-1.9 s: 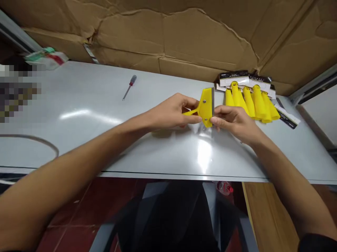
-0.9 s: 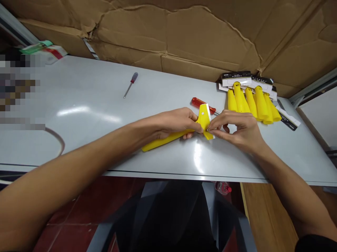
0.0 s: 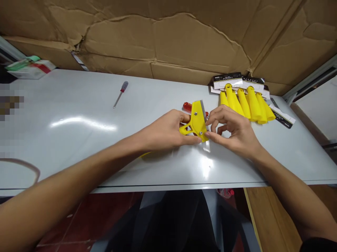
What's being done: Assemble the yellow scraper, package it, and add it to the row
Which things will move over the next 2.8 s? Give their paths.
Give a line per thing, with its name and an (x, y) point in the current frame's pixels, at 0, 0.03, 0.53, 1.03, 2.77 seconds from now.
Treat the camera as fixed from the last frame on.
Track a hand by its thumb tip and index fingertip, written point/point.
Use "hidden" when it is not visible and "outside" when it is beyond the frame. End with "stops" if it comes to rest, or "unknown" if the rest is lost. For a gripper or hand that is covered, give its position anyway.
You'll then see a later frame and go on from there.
yellow scraper: (185, 130) (186, 129) (187, 129) (184, 121) (179, 131)
left hand: (204, 141)/(200, 137) (205, 141)/(200, 137) (205, 140)/(201, 139) (204, 131)/(200, 125) (197, 135)/(196, 139)
right hand: (204, 134)/(208, 128) (205, 134)/(208, 129) (205, 135)/(205, 134) (214, 110)/(213, 108) unknown

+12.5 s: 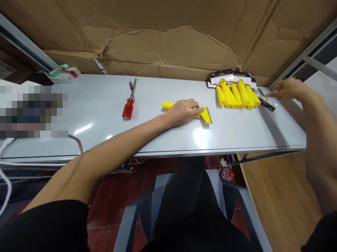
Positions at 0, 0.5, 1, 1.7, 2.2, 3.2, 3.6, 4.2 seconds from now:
yellow scraper: (190, 111) (191, 111) (192, 87) (179, 71) (185, 72) (205, 102) (203, 101) (210, 89)
black and white packaging card: (266, 102) (285, 85) (218, 75) (203, 92) (192, 96) (195, 92) (191, 92) (197, 79)
left hand: (199, 115)/(203, 111) (198, 115)/(201, 110) (192, 90)/(192, 82) (186, 72)/(186, 68) (190, 76)/(188, 73) (197, 95)/(194, 85) (192, 91)/(189, 88) (180, 87)/(180, 84)
right hand: (263, 86)/(273, 86) (273, 89)/(292, 71) (210, 83)/(219, 58) (207, 86)/(199, 81) (199, 103)/(198, 84) (198, 104)/(207, 72) (201, 106)/(192, 92) (214, 97)/(206, 83)

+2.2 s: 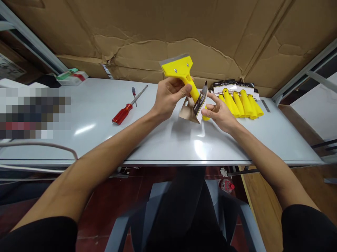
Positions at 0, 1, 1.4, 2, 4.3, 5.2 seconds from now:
yellow scraper: (189, 83) (208, 112) (206, 110) (213, 98) (254, 107) (251, 104)
black and white packaging card: (195, 106) (197, 101) (194, 101) (200, 89) (247, 91) (247, 91)
left hand: (194, 87)/(191, 83) (200, 105)/(197, 94) (195, 100)/(192, 97) (183, 95)/(184, 93) (151, 90)/(151, 86) (173, 99)/(176, 100)
right hand: (201, 113)/(201, 93) (200, 113)/(210, 82) (203, 115)/(195, 101) (216, 106)/(209, 92) (246, 92)/(257, 87) unknown

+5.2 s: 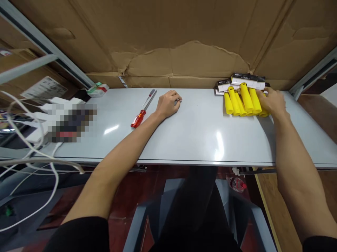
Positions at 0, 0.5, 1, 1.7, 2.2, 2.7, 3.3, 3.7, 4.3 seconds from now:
left hand: (178, 101)/(181, 102) (177, 104)/(183, 104) (179, 124)/(184, 121) (139, 182)/(140, 172) unknown

